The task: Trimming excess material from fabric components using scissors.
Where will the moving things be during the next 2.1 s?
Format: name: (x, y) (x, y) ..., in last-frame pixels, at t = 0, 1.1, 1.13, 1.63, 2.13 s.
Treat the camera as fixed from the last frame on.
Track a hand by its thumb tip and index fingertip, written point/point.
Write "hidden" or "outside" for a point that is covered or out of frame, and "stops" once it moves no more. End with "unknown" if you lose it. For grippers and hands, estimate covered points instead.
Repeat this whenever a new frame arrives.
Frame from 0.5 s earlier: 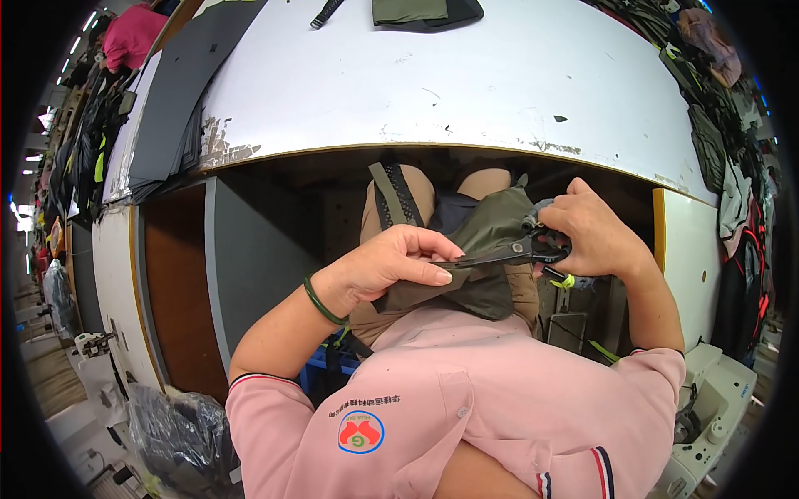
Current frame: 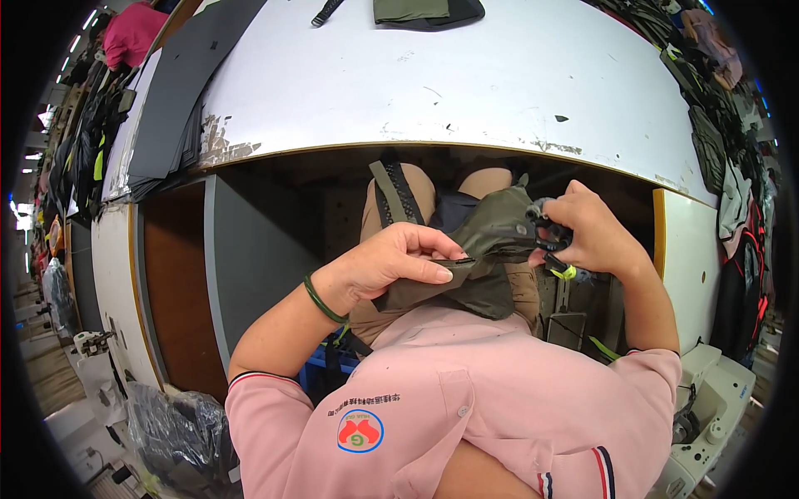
large black-handled scissors: (519, 242) (518, 219) (519, 219) (516, 219) (524, 210)
olive green fabric piece: (474, 264) (464, 248) stops
left hand: (447, 279)/(462, 259) (443, 243)/(439, 223) stops
right hand: (536, 263)/(559, 236) (546, 210)/(565, 206) (546, 210)/(566, 206) (553, 213)/(568, 210) (547, 210)/(567, 202)

